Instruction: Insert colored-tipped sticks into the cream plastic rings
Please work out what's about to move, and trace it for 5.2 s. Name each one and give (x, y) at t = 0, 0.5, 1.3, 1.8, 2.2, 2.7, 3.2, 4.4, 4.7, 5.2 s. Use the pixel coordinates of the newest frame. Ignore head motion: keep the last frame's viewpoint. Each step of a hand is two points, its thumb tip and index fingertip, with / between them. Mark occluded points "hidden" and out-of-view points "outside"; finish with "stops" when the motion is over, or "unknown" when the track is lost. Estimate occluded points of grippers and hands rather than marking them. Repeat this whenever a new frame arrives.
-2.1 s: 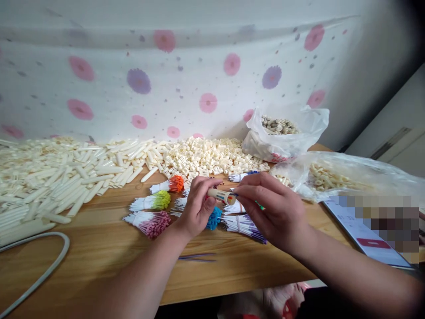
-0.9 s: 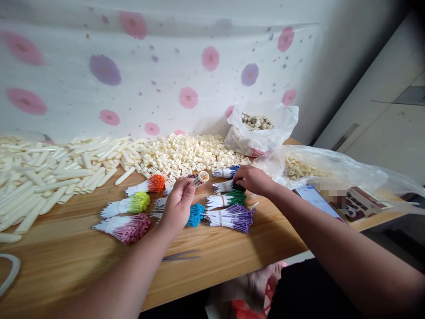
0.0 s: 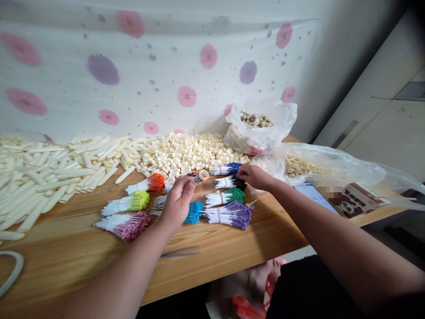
cream slotted pen barrel: (199, 177) (198, 177) (199, 178) (190, 188) (187, 188) (188, 188) (186, 194) (197, 188) (194, 185) (200, 180)
black-tipped stick: hidden hidden (237, 179) (225, 186) (206, 188) (203, 186) (224, 194) (200, 189) (196, 186) hidden
left hand: (193, 183)/(197, 182) (193, 182)/(198, 184) (193, 181)/(197, 183) (205, 193)/(205, 193) (206, 195)/(203, 201) (203, 193)/(201, 197) (197, 189)/(199, 189) (195, 194)/(197, 183) (194, 191)/(193, 182) (200, 190)/(202, 191)
right hand: (242, 177)/(239, 179) (245, 178)/(244, 177) (249, 179)/(238, 179) (241, 182)/(236, 181) (212, 190)/(206, 183) (208, 186)/(205, 186) (248, 197)/(236, 198) (213, 188)/(209, 192) (208, 187)/(204, 191) (243, 188)/(241, 193)

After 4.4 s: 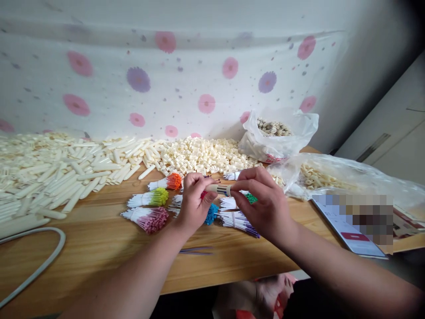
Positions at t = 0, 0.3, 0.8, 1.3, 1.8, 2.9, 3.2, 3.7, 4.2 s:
cream slotted pen barrel: (218, 189) (216, 186) (219, 182) (233, 215) (233, 213) (208, 190) (210, 195) (213, 199) (217, 194)
green-tipped stick: hidden hidden hidden hidden (263, 189) (229, 198) (258, 193) (243, 214) (227, 198)
left hand: (217, 194)/(217, 184) (215, 191)/(213, 182) (220, 191)/(220, 193) (228, 213)/(234, 214) (226, 210)/(234, 206) (228, 203)/(229, 208) (224, 195)/(222, 196) (221, 197)/(223, 200) (226, 203)/(224, 189)
right hand: (235, 189)/(231, 193) (230, 189)/(226, 191) (259, 194)/(257, 198) unknown

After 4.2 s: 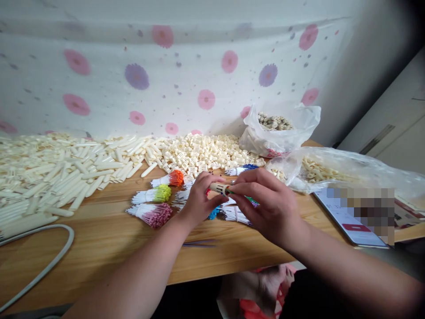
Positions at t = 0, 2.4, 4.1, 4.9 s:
cream slotted pen barrel: (219, 189) (234, 207) (213, 189) (218, 192)
purple-tipped stick: hidden (264, 194) hidden (228, 196)
left hand: (229, 197)/(226, 184) (244, 216)/(238, 219) (222, 187)/(222, 188) (226, 193)/(225, 188)
right hand: (237, 196)/(231, 195) (275, 192)/(275, 197) unknown

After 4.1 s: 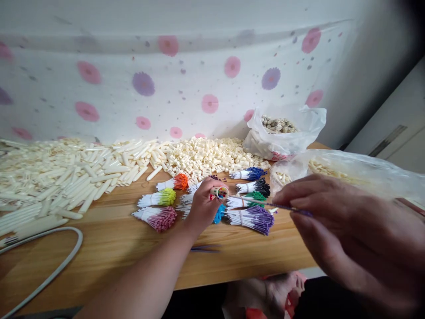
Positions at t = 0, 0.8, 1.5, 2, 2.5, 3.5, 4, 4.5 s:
cream slotted pen barrel: (218, 192) (224, 196) (227, 192) (227, 189) (222, 182) (233, 192) (234, 200) (232, 194)
cream plastic plug with stem: hidden hidden hidden hidden hidden (291, 192) (255, 203) (241, 193)
left hand: (228, 191)/(227, 192) (232, 197)/(231, 191) (226, 198)/(229, 184) (224, 193)/(225, 185) (222, 191)/(225, 191) (231, 199)/(232, 200) (234, 205)/(235, 206) (234, 198)/(233, 201)

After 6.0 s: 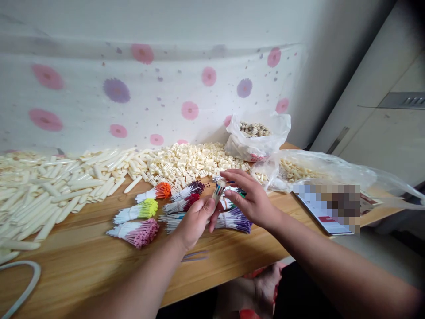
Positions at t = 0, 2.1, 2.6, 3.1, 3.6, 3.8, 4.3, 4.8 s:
cream slotted pen barrel: (216, 194) hidden hidden hidden (217, 200) (231, 202) (229, 201) (236, 217)
cream slotted pen barrel: (133, 184) hidden hidden hidden (204, 194) (216, 199) (219, 203) hidden
right hand: (225, 193)/(218, 176) (287, 284)/(269, 281) unknown

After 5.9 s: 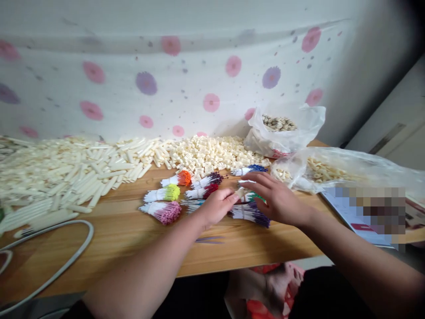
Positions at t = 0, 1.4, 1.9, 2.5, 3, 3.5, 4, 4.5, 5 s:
cream slotted pen barrel: (238, 194) (253, 216) (253, 215) hidden hidden hidden hidden hidden hidden
cream slotted pen barrel: hidden hidden hidden (162, 167) (171, 169) (172, 169) (186, 178) (179, 177) (179, 185)
orange-tipped stick: hidden hidden hidden hidden hidden (183, 175) (189, 183) (187, 181) (211, 176)
left hand: (243, 196)/(240, 206) (254, 222)/(244, 217) (254, 224)/(244, 216) (169, 171)/(166, 170) (170, 178)/(171, 175) (170, 178)/(172, 176) (188, 187)/(188, 187) (189, 186)/(188, 188) (187, 185)/(185, 189)
right hand: (251, 195)/(239, 185) (252, 212)/(259, 216) (251, 216)/(260, 215) (192, 174)/(191, 175) (180, 183)/(183, 178) (190, 174)/(191, 175) (193, 183)/(191, 184) (190, 182)/(190, 183) (217, 180)/(212, 178)

